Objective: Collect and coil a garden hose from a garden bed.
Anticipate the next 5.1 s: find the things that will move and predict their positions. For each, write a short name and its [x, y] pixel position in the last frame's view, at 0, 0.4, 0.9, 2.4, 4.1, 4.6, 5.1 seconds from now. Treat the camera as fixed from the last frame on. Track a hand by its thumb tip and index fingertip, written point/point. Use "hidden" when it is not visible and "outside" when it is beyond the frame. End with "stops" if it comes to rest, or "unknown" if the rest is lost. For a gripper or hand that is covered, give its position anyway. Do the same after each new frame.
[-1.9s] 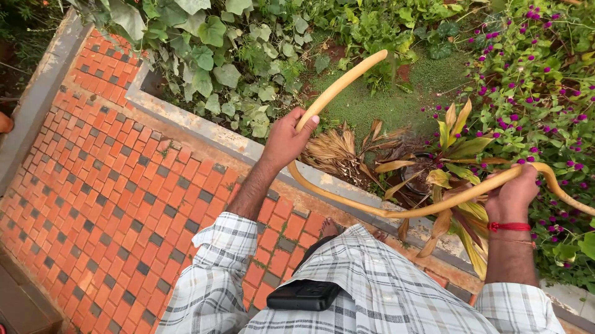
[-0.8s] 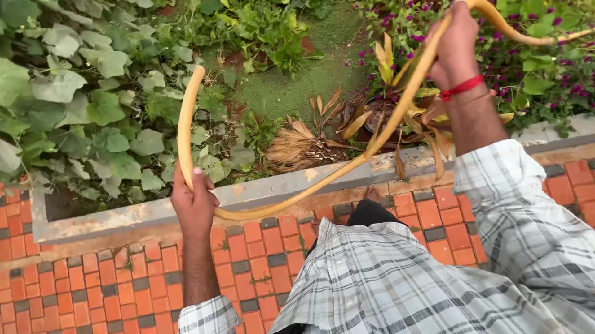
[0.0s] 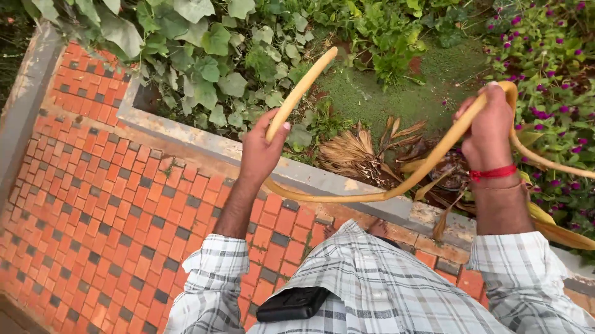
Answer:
yellow-orange garden hose: [390, 194] [396, 190] [357, 183] [341, 189] hidden outside outside
left hand: [287, 125]/[281, 111] [289, 127]/[282, 116] [271, 130]/[262, 118] [227, 126]/[224, 115] unknown
right hand: [494, 84]/[481, 91] [492, 86]/[479, 92] [420, 127]/[415, 134] [380, 149]/[390, 152] unknown

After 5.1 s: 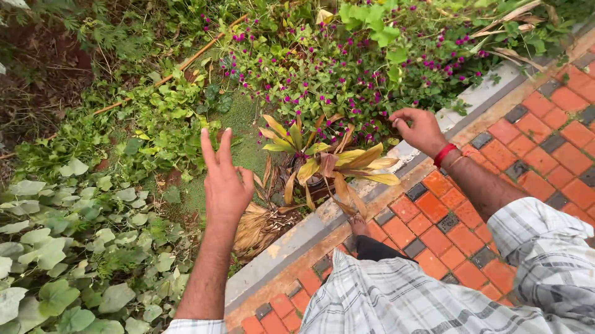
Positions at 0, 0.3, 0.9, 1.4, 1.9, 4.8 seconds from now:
yellow-orange garden hose: [442, 11] [442, 11] [442, 11] [442, 11] outside hidden
left hand: [238, 169]/[226, 127] [307, 159]/[303, 121] [474, 83]/[469, 53] [517, 37]/[506, 21] [533, 19]/[520, 8] [532, 25]/[529, 24]
right hand: [399, 118]/[394, 116] [449, 119]/[446, 114] [502, 34]/[493, 34] outside outside unknown

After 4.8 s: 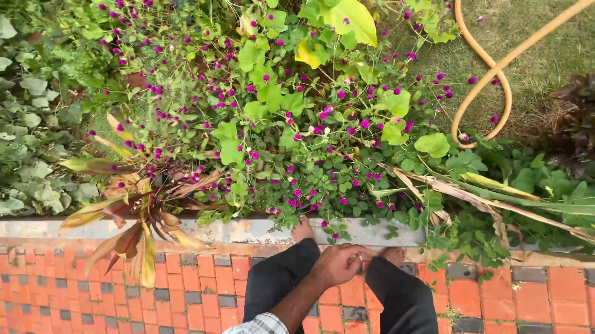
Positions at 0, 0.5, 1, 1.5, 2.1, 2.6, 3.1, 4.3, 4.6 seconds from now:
left hand: [360, 256]/[365, 250] [377, 304]/[391, 289] [320, 326]/[329, 294] outside/[156, 326] outside outside outside outside outside

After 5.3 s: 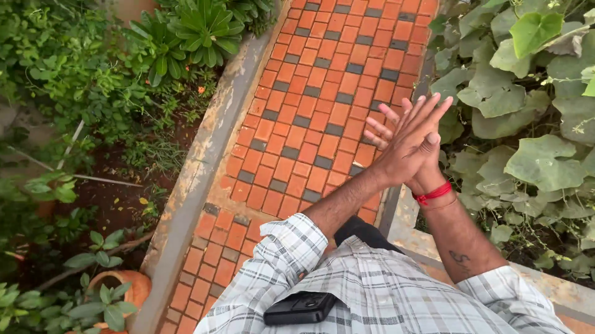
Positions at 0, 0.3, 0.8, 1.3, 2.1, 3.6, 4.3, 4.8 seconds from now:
left hand: [436, 139]/[446, 100] [387, 49]/[388, 41] outside outside outside outside outside outside
right hand: [436, 121]/[405, 98] [418, 18]/[400, 12] outside outside outside outside outside outside

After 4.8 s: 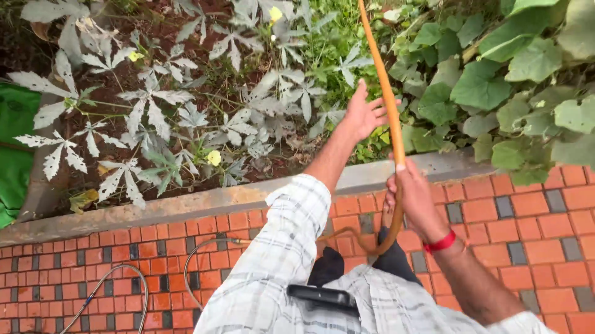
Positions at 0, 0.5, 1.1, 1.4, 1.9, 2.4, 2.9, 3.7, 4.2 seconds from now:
yellow-orange garden hose: [397, 144] [465, 119] [465, 177] [492, 255] [521, 312] [562, 230] [589, 280] [522, 331] outside
left hand: [363, 92]/[382, 104] [469, 105]/[463, 89] [417, 226]/[435, 217] [398, 123]/[414, 132] [506, 211]/[495, 187] [533, 314]/[538, 276] [487, 123]/[484, 129] outside [375, 210]/[381, 208]
right hand: [400, 166]/[389, 157] [464, 107]/[430, 122] [439, 89]/[433, 98] [477, 248]/[451, 239] [477, 220]/[442, 233] [514, 98]/[500, 115] outside/[558, 331] [417, 110]/[413, 123] outside

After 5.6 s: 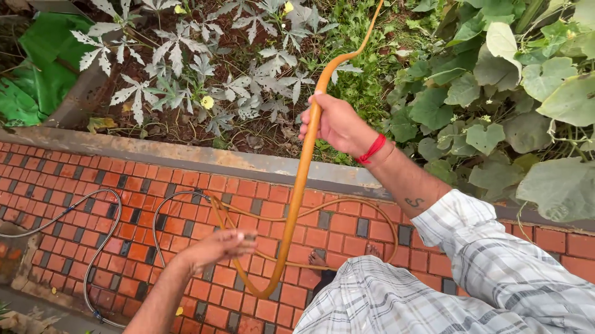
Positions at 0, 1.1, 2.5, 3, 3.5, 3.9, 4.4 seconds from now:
yellow-orange garden hose: [307, 153] [284, 155] [300, 157] [288, 178] [283, 159] [276, 155] [290, 152]
left hand: [240, 228]/[255, 229] [274, 185]/[294, 170] [331, 109]/[335, 104] [254, 287]/[261, 238] outside/[264, 332] [276, 94]/[306, 114] [317, 99]/[322, 97]
right hand: [318, 94]/[311, 103] [374, 65]/[341, 79] [318, 195]/[308, 197] [355, 72]/[336, 78] [310, 59]/[300, 70] [276, 139]/[258, 151] [307, 222]/[296, 222]

